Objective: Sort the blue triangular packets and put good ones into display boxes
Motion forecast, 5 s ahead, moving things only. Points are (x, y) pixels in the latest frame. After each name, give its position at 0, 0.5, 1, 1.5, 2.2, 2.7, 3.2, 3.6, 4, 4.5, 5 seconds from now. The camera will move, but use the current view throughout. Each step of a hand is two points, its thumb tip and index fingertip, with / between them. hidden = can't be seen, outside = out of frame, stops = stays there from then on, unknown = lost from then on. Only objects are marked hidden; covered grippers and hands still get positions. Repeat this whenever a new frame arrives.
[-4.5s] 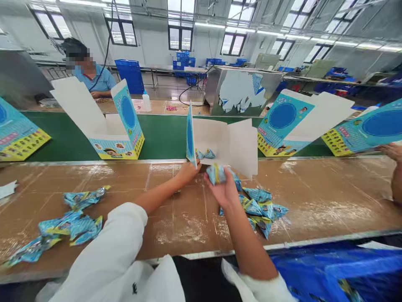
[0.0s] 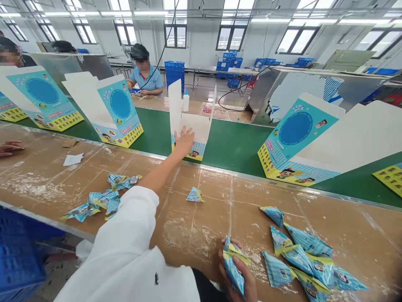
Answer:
open blue and yellow display box: (190, 128) (182, 155) (183, 142) (183, 127) (177, 129) stops
bunch of blue triangular packets: (234, 264) (224, 252) (226, 256) (270, 226) (285, 220) hidden hidden hidden hidden hidden hidden
pair of blue triangular packets: hidden hidden hidden hidden hidden (282, 266) (282, 270) (271, 253) (319, 266) (233, 212) (229, 211)
left hand: (192, 141)/(196, 134) (192, 172)/(193, 173) (190, 165)/(194, 164) (192, 154)/(196, 153) (216, 221)/(223, 225) (235, 249)/(240, 252) (227, 239)/(231, 243) (230, 238)/(232, 240) (231, 238)/(232, 230) (222, 215)/(215, 192) (217, 207)/(212, 201)
right hand: (232, 259)/(230, 240) (225, 254)/(221, 234) (225, 256)/(220, 236) (271, 219)/(265, 211) (257, 212)/(266, 204) (281, 263)/(329, 277) (268, 261)/(282, 262) (256, 254)/(257, 247) (282, 260)/(294, 263) (226, 220)/(230, 214) (228, 212)/(225, 201)

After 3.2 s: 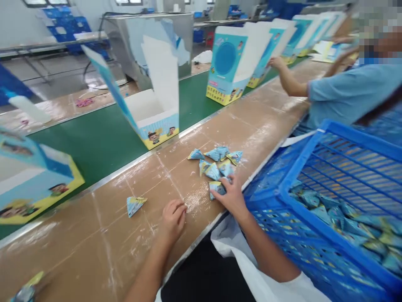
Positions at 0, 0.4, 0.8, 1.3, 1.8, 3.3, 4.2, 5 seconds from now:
pair of blue triangular packets: (217, 188) (208, 186) (221, 172) (167, 192) (170, 190) (185, 209) (172, 195) (164, 190)
left hand: (182, 210)/(187, 208) (184, 207)/(187, 206) (183, 206)/(182, 199) (163, 202)/(148, 187) (161, 196)/(158, 192) unknown
right hand: (211, 190)/(217, 181) (204, 195)/(202, 190) (211, 186)/(215, 182) (169, 201)/(168, 193) (168, 192)/(162, 185) (169, 191)/(167, 186) (173, 184)/(174, 178) unknown

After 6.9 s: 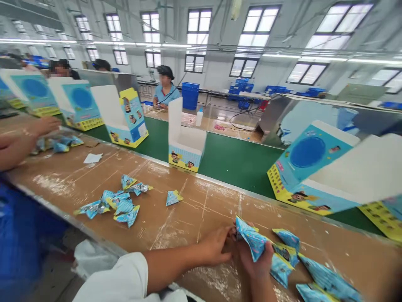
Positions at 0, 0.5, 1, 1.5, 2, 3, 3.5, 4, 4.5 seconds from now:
pair of blue triangular packets: (251, 238) (328, 215) hidden hidden hidden hidden hidden hidden hidden
pair of blue triangular packets: hidden (278, 261) (278, 261) (278, 261) (274, 264) (269, 237) (233, 233) (237, 237) (237, 237)
left hand: (230, 261)/(235, 231) (227, 258)/(235, 240) (227, 259)/(235, 242) (229, 261)/(236, 236) (235, 273)/(238, 243) (235, 262)/(234, 226) (236, 254)/(231, 235) (235, 245)/(228, 251) (224, 224)/(219, 231)
right hand: (268, 240)/(245, 221) (369, 224)/(322, 204) unknown

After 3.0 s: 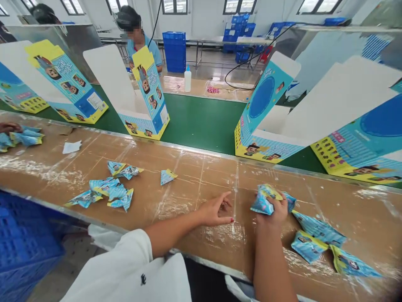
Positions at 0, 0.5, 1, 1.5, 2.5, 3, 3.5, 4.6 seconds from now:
open blue and yellow display box: (283, 117) (283, 117) (283, 117) (283, 117) (283, 117) (283, 117) (283, 117) (203, 124)
pair of blue triangular packets: (266, 200) (231, 201) (234, 204) (234, 205) (230, 202) (221, 201) (221, 201) (246, 189)
left hand: (233, 224)/(231, 194) (234, 218)/(229, 201) (232, 211)/(226, 217) (221, 197)/(216, 202) (222, 201)/(213, 205) (219, 197)/(213, 201) (220, 189)/(217, 193) (195, 154)/(201, 151)
right hand: (262, 198)/(269, 192) (229, 196)/(231, 187) (233, 193)/(234, 190) (246, 189)/(248, 192) (244, 191)/(246, 196) (225, 196)/(225, 202) (222, 197)/(225, 204) (251, 187)/(250, 196)

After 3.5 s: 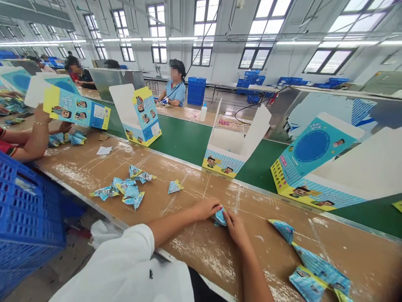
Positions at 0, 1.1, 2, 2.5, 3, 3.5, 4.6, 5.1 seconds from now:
open blue and yellow display box: (229, 147) (212, 145) (190, 142) (192, 129) (165, 126) stops
open blue and yellow display box: (320, 166) (320, 166) (320, 166) (291, 147) (291, 151) (291, 154) (242, 144) (242, 144)
pair of blue triangular packets: (220, 217) (245, 210) hidden hidden hidden hidden hidden hidden
blue triangular packet: (175, 186) (175, 186) (175, 186) (175, 186) (175, 186) (175, 186) (195, 205) (205, 191)
blue triangular packet: (283, 229) (283, 229) (283, 229) (283, 229) hidden hidden (281, 225) (271, 228)
left hand: (221, 206)/(217, 209) (202, 170)/(208, 168) (197, 174)/(203, 170) (196, 167)/(199, 160) (196, 172)/(198, 169) (177, 179)/(176, 171) (193, 207)/(191, 198) (211, 216)/(213, 202)
right hand: (222, 212)/(224, 223) (250, 209)/(250, 219) unknown

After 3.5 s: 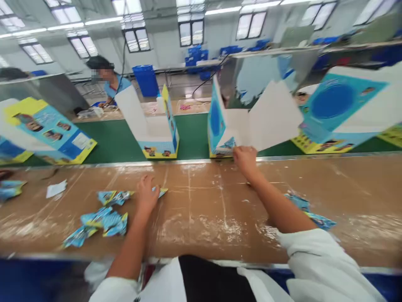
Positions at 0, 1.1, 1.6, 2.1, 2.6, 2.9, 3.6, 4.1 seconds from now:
open blue and yellow display box: (245, 124) (205, 128) stops
blue triangular packet: (160, 192) (183, 204) (185, 190) (205, 227) (213, 203) (232, 206) hidden hidden
blue triangular packet: hidden (259, 185) (252, 192) (245, 199) (237, 206) (242, 203) hidden hidden
left hand: (158, 186)/(155, 178) (181, 209)/(178, 199) (197, 213)/(196, 196) (201, 227)/(199, 211) (208, 204)/(204, 197) (232, 212)/(230, 200) (239, 178)/(240, 168) (281, 172)/(282, 167)
right hand: (234, 155)/(232, 151) (247, 185)/(259, 174) unknown

